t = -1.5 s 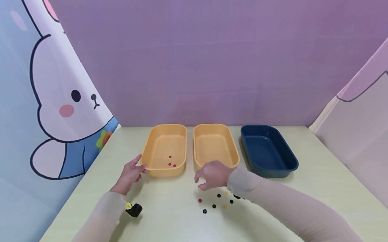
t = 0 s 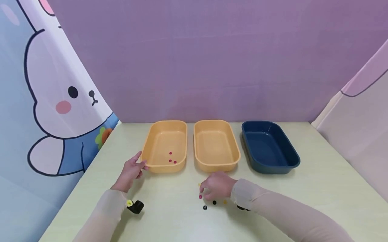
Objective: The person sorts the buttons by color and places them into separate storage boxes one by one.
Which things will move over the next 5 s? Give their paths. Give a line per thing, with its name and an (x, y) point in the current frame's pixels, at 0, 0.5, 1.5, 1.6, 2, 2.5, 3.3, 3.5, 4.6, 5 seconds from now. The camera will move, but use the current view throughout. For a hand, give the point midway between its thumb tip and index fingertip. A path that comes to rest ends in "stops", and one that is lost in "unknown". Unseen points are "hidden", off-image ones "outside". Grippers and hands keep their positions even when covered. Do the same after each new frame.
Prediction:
pink button: (201, 197) (201, 197) (201, 196) (201, 197) (201, 196) (203, 195) (205, 180) (203, 174) (189, 150) (186, 147)
right hand: (203, 196) (200, 200) (202, 200) (202, 200) (203, 199) (205, 199) (205, 182) (204, 177) (190, 151) (186, 148)

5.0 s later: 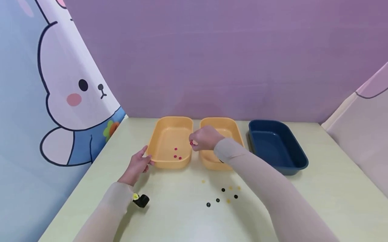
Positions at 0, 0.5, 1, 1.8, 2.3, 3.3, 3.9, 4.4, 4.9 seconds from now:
pink button: (192, 144) (187, 141) (179, 135) (175, 135) (180, 146) stops
right hand: (191, 145) (187, 142) (180, 137) (174, 136) (175, 135) (231, 158) (246, 173) (241, 193) (236, 197)

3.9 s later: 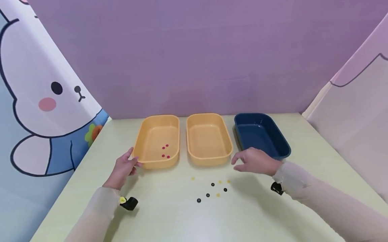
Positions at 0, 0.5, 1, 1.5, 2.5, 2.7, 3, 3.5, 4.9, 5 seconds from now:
yellow button: (229, 181) (229, 181) (229, 181) (229, 181) (229, 180) (229, 180) (228, 180) (228, 180) (209, 194) (209, 194)
right hand: (233, 168) (229, 187) (225, 192) (226, 187) (227, 183) (227, 183) (227, 183) (227, 183) (223, 190) (223, 190)

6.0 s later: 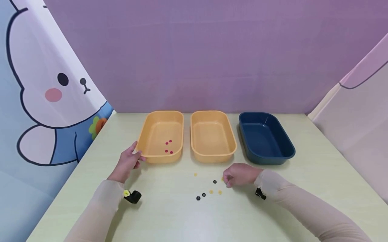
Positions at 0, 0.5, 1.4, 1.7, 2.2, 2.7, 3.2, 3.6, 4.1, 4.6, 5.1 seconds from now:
black button: (225, 181) (223, 175) (211, 147) (209, 142) (206, 127) (209, 128) (207, 130) (207, 133) (205, 142) stops
right hand: (227, 187) (223, 176) (211, 147) (209, 141) (206, 127) (208, 129) (207, 130) (206, 134) (211, 131) (200, 132) (195, 165)

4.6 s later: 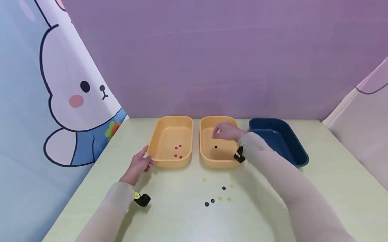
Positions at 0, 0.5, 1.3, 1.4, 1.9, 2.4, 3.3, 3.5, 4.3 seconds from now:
black button: (212, 201) (212, 201) (212, 201) (212, 201) (212, 200) (212, 199) (207, 178) (207, 171) (212, 149)
right hand: (211, 136) (205, 168) (212, 200) (213, 200) (215, 199) (215, 199) (207, 180) (207, 173) (211, 149)

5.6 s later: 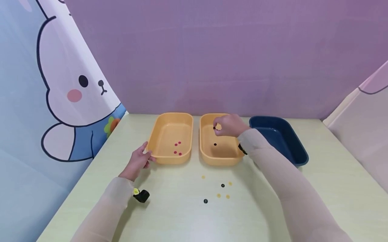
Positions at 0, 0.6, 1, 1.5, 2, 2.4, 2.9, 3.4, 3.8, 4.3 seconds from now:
black button: (215, 128) (213, 125) (211, 128) (209, 133) (209, 141) stops
right hand: (214, 130) (213, 126) (211, 129) (209, 136) (213, 128) (214, 141) (215, 155) (216, 171) (219, 184) (223, 189)

